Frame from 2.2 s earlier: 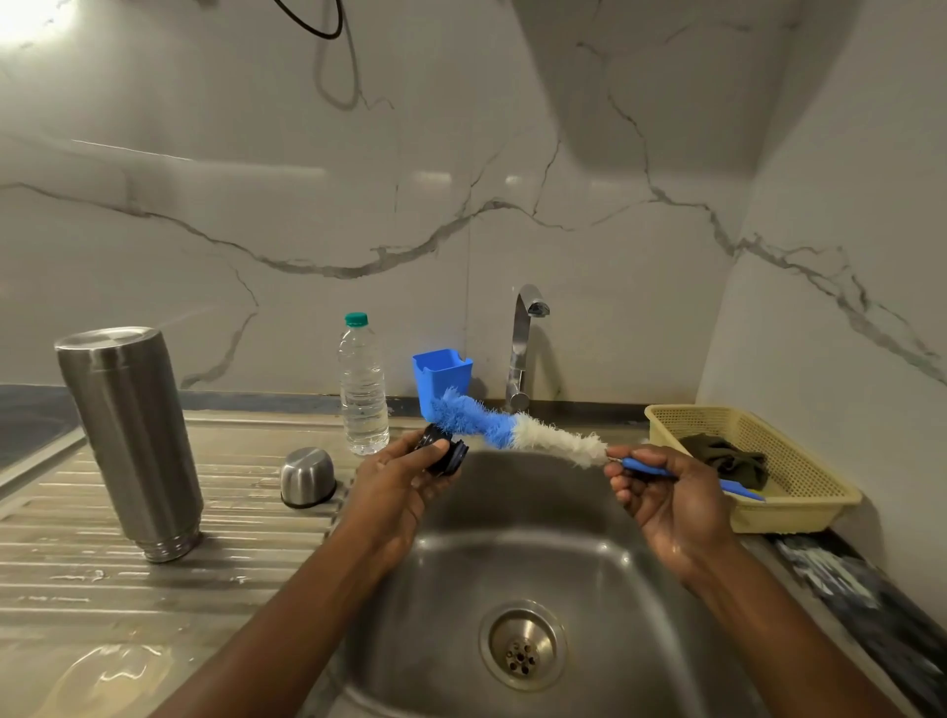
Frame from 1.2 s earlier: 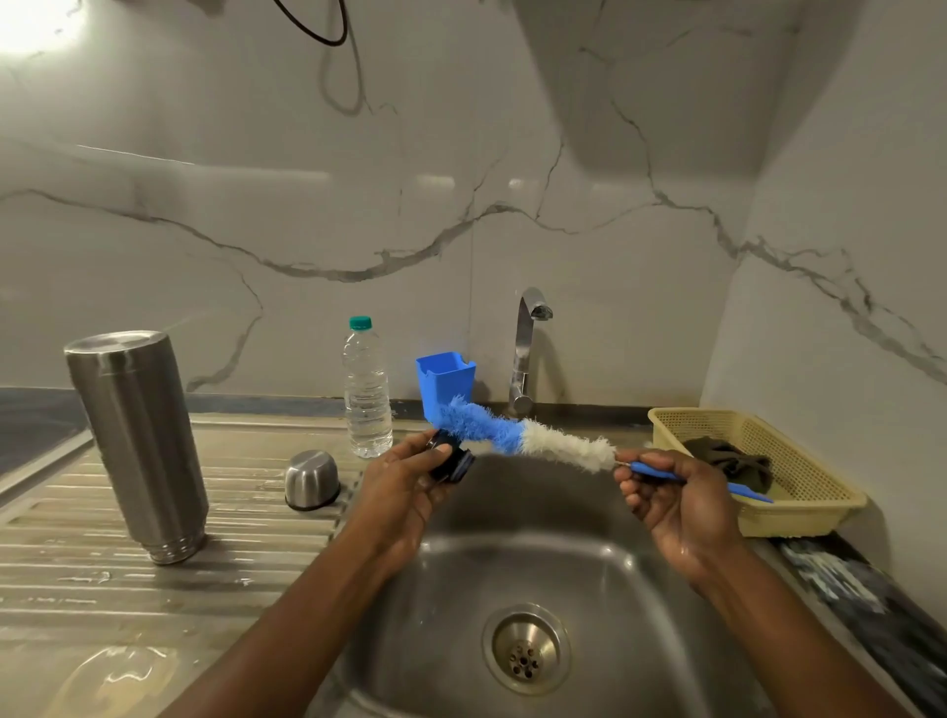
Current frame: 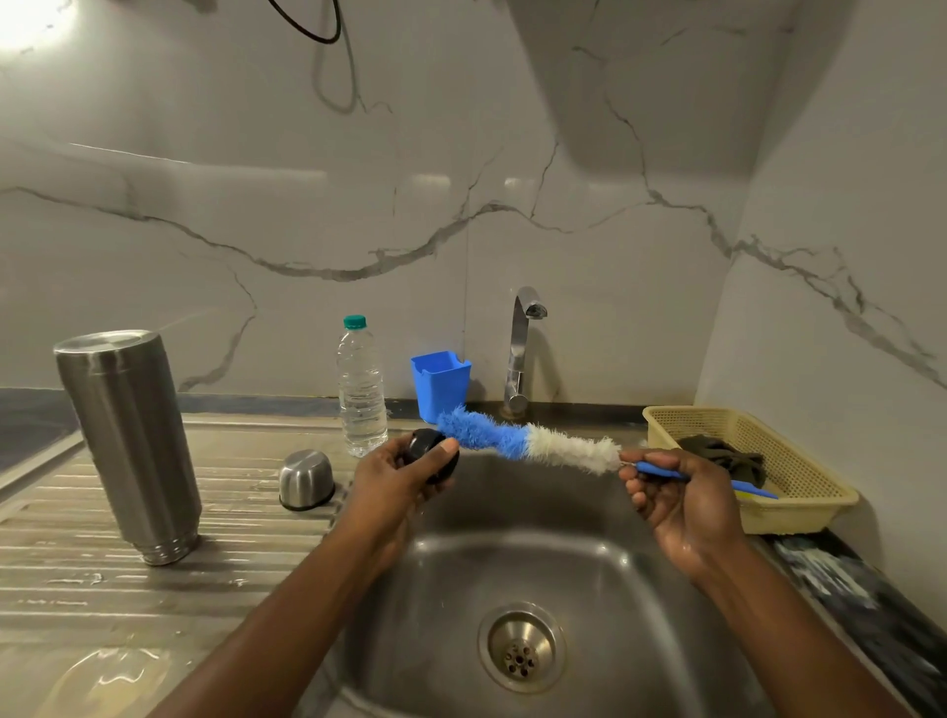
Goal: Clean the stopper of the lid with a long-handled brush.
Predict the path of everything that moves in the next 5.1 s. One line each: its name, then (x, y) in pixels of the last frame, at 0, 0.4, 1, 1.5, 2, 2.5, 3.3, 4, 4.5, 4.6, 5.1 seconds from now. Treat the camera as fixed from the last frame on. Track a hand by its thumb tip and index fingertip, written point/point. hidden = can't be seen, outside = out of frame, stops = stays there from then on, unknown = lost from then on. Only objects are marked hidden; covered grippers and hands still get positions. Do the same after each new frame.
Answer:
black lid stopper: (431, 454) (444, 458) (441, 455) (442, 458) (453, 464) (431, 457) (422, 465) (422, 465) (442, 478) (422, 467) (424, 467)
blue and white long-handled brush: (595, 454) (580, 456) (585, 455) (586, 452) (572, 456) (595, 452) (593, 465) (588, 459) (573, 463) (586, 458) (576, 464)
left hand: (451, 449)/(438, 436) (468, 480)/(457, 448) (458, 473)/(439, 439) (458, 480)/(431, 440) (464, 489)/(437, 437) (444, 456)/(436, 438) (443, 453)/(428, 458) (438, 452)/(424, 458) (456, 461)/(454, 459) (440, 449)/(436, 451) (438, 451)/(438, 453)
right hand: (647, 459)/(620, 457) (632, 462)/(604, 458) (637, 462)/(610, 459) (638, 459)/(610, 457) (625, 465)/(597, 462) (650, 457)/(624, 456) (643, 462)/(616, 464) (637, 458)/(610, 459) (625, 464)/(597, 464) (639, 458)/(610, 459) (630, 463)/(601, 465)

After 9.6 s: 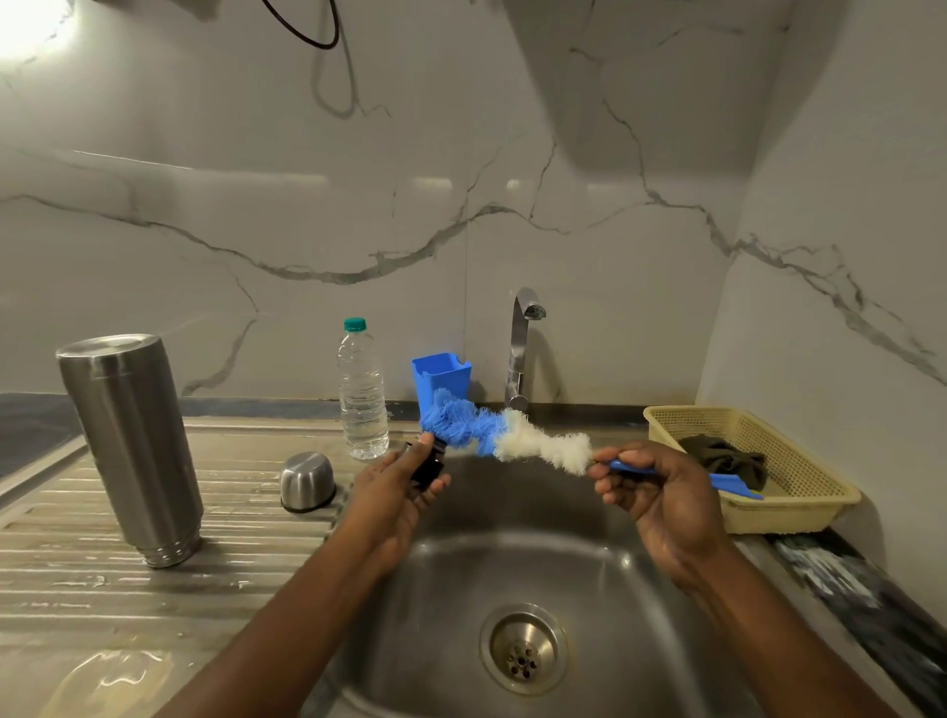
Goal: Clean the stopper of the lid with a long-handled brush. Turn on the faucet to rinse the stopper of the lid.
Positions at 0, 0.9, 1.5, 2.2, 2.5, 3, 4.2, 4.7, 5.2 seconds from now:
black lid stopper: (426, 462) (421, 449) (422, 445) (449, 459) (430, 457) (414, 458) (420, 456) (426, 458) (462, 462)
blue and white long-handled brush: (574, 452) (577, 452) (571, 449) (571, 457) (583, 456) (573, 376) (446, 322) stops
left hand: (427, 438)/(433, 446) (414, 434)/(419, 436) (416, 434)/(421, 437) (438, 447)/(448, 452) (424, 443)/(433, 449) (410, 441)/(411, 451) (416, 444)/(412, 451) (424, 446)/(422, 453) (468, 462)/(461, 449)
right hand: (629, 458)/(601, 461) (627, 454)/(600, 454) (622, 452)/(591, 453) (622, 458)/(591, 461) (633, 456)/(604, 458) (606, 360)/(579, 370) (434, 292)/(457, 297) (497, 411)/(490, 412) (473, 493)/(483, 435)

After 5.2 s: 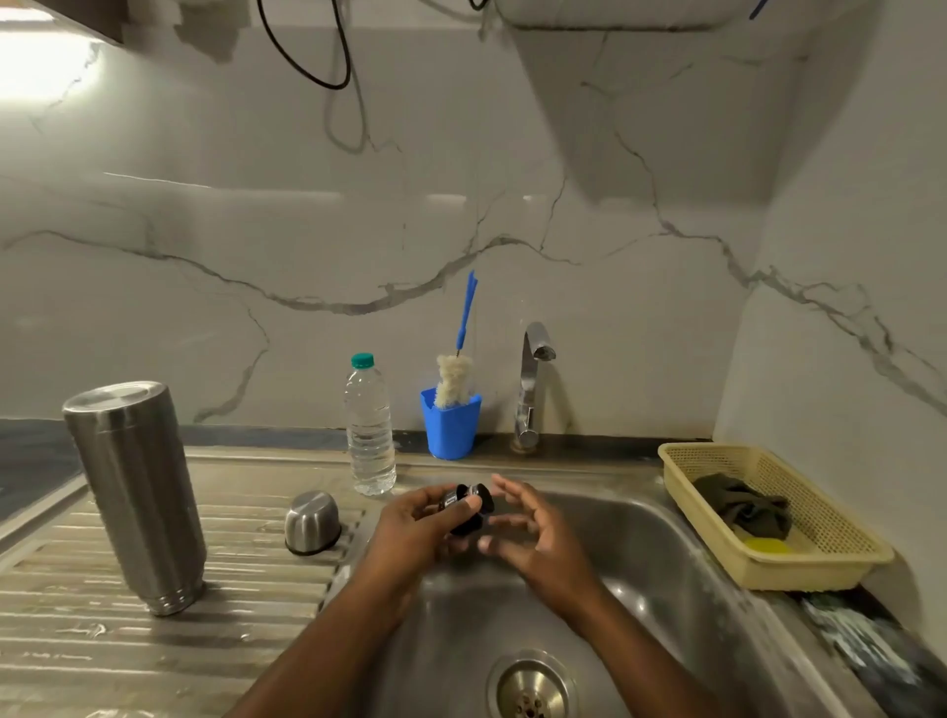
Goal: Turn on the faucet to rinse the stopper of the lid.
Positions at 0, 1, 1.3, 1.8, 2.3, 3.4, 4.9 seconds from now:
black lid stopper: (469, 508) (543, 482) (535, 489) (532, 487) (527, 498) (517, 518) (530, 502)
left hand: (474, 509)/(468, 493) (519, 416)/(523, 434) (517, 470)/(529, 475) (522, 486)/(531, 469) (509, 481)/(516, 499) (502, 520)/(523, 530) (519, 499)/(527, 494)
right hand: (480, 541)/(491, 478) (524, 492)/(544, 470) (522, 501)/(537, 477) (550, 475)/(528, 475) (542, 486)/(530, 490) (531, 511)/(530, 496) (530, 517)/(537, 480)

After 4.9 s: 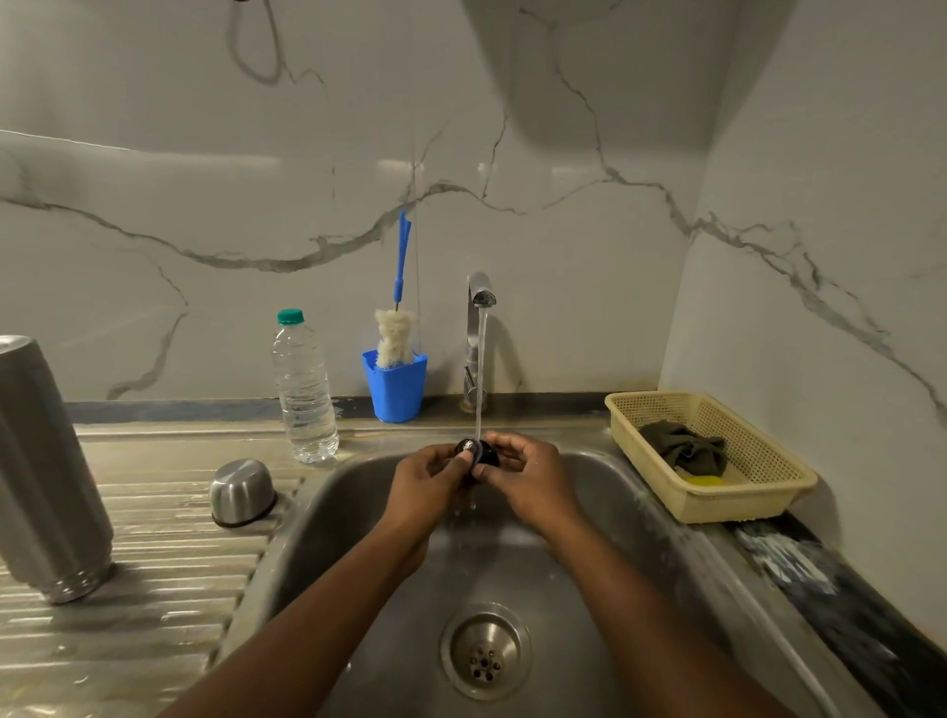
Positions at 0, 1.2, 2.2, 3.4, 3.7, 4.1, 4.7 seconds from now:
black lid stopper: (476, 457) (479, 461) (476, 462) (505, 439) (452, 443) (250, 496) (144, 567)
left hand: (465, 454)/(473, 449) (454, 459)/(463, 454) (416, 456)/(426, 458) (506, 415)/(495, 417) (469, 456)/(454, 445) (273, 505)/(248, 496) (180, 572)/(140, 581)
right hand: (477, 472)/(485, 435) (484, 479)/(485, 442) (474, 455)/(481, 435) (484, 446)/(514, 405) (433, 476)/(460, 408) (417, 509)/(417, 461) (425, 516)/(416, 481)

